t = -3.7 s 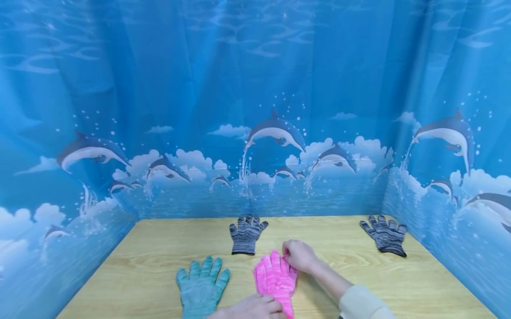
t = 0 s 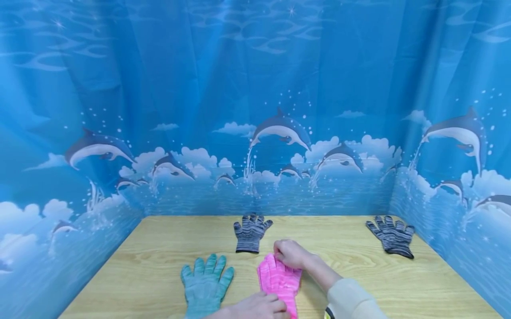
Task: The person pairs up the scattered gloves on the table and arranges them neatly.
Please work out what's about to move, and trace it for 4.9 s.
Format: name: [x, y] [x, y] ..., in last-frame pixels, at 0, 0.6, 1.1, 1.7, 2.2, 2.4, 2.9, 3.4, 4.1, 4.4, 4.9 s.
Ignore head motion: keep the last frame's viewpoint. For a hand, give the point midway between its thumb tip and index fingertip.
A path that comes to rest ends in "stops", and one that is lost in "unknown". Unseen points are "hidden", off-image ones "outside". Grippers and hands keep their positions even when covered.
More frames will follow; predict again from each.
right hand: [276, 257] [277, 259] [276, 256] [277, 256] [279, 254] [280, 253] [280, 250] [280, 259] [273, 256] [270, 263] [281, 282]

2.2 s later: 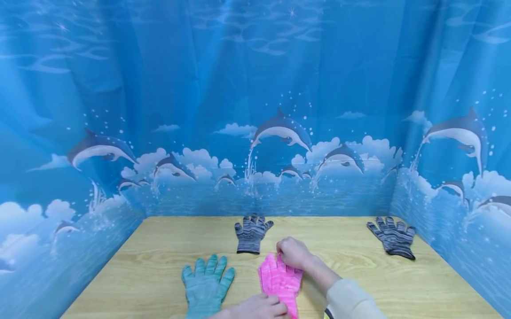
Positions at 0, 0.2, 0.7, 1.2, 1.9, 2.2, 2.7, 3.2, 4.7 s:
right hand: [280, 255] [281, 253] [281, 250] [281, 259] [274, 257] [271, 263] [282, 283] [283, 293] [295, 282]

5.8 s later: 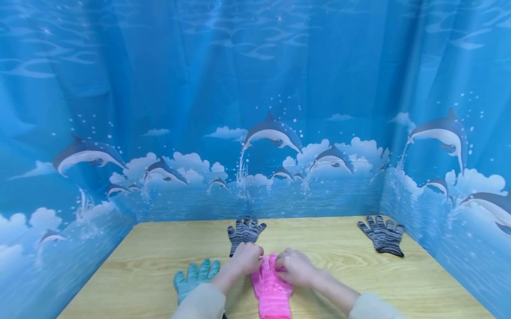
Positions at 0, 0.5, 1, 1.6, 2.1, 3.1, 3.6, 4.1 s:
left hand: [260, 260] [264, 258] [259, 259] [263, 265] [265, 276] [278, 280] [283, 297] [284, 294]
right hand: [275, 273] [267, 282] [267, 281] [271, 277] [274, 277] [288, 269] [294, 274] [297, 271]

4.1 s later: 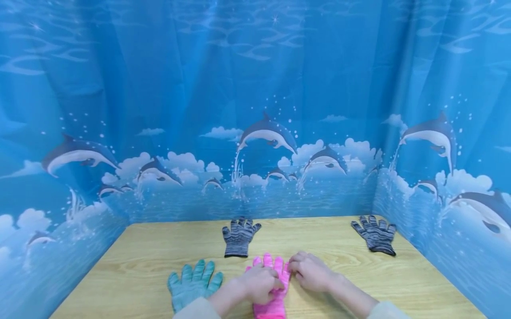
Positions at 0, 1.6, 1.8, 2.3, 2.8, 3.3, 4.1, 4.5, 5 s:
gray striped glove: [239, 237] [239, 237] [242, 236] [244, 235] [252, 228] [283, 221] [341, 259] [341, 268] [346, 279]
gray striped glove: [377, 236] [377, 236] [376, 236] [376, 241] [367, 242] [374, 241] [379, 240] [372, 244] [364, 242]
left hand: [278, 294] [236, 257] [237, 257] [234, 248] [242, 228] [274, 217] [338, 264] [350, 292] [350, 310]
right hand: [292, 271] [379, 251] [382, 257] [378, 259] [370, 248] [375, 236] [384, 231] [377, 235] [371, 234]

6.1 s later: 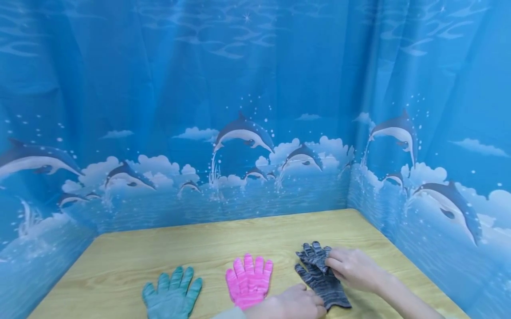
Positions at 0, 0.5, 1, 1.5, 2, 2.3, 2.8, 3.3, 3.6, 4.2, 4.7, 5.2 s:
gray striped glove: [317, 258] [320, 265] [320, 273] [321, 275] [322, 275] [322, 275] [321, 275] [323, 275] stops
left hand: outside outside [319, 318] [318, 317] [318, 310] [310, 299] [295, 266] [298, 265] [295, 265] [297, 264] [297, 270] [296, 271]
right hand: [329, 267] [328, 282] [329, 296] [327, 304] [328, 302] [330, 297] [326, 298] [326, 290] [338, 256] [342, 259] [333, 259] [333, 261]

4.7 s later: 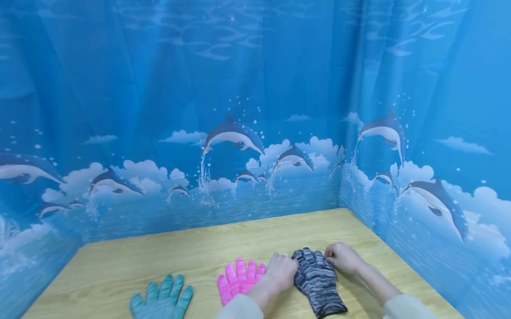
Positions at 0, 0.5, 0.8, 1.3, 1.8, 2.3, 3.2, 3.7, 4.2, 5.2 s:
left hand: [289, 273] [289, 273] [288, 273] [289, 273] [288, 275] [288, 276] [295, 291] [295, 281] [301, 260] [298, 265]
right hand: [325, 260] [325, 262] [332, 262] [330, 261] [329, 263] [334, 263] [331, 269] [331, 265] [322, 254] [317, 260]

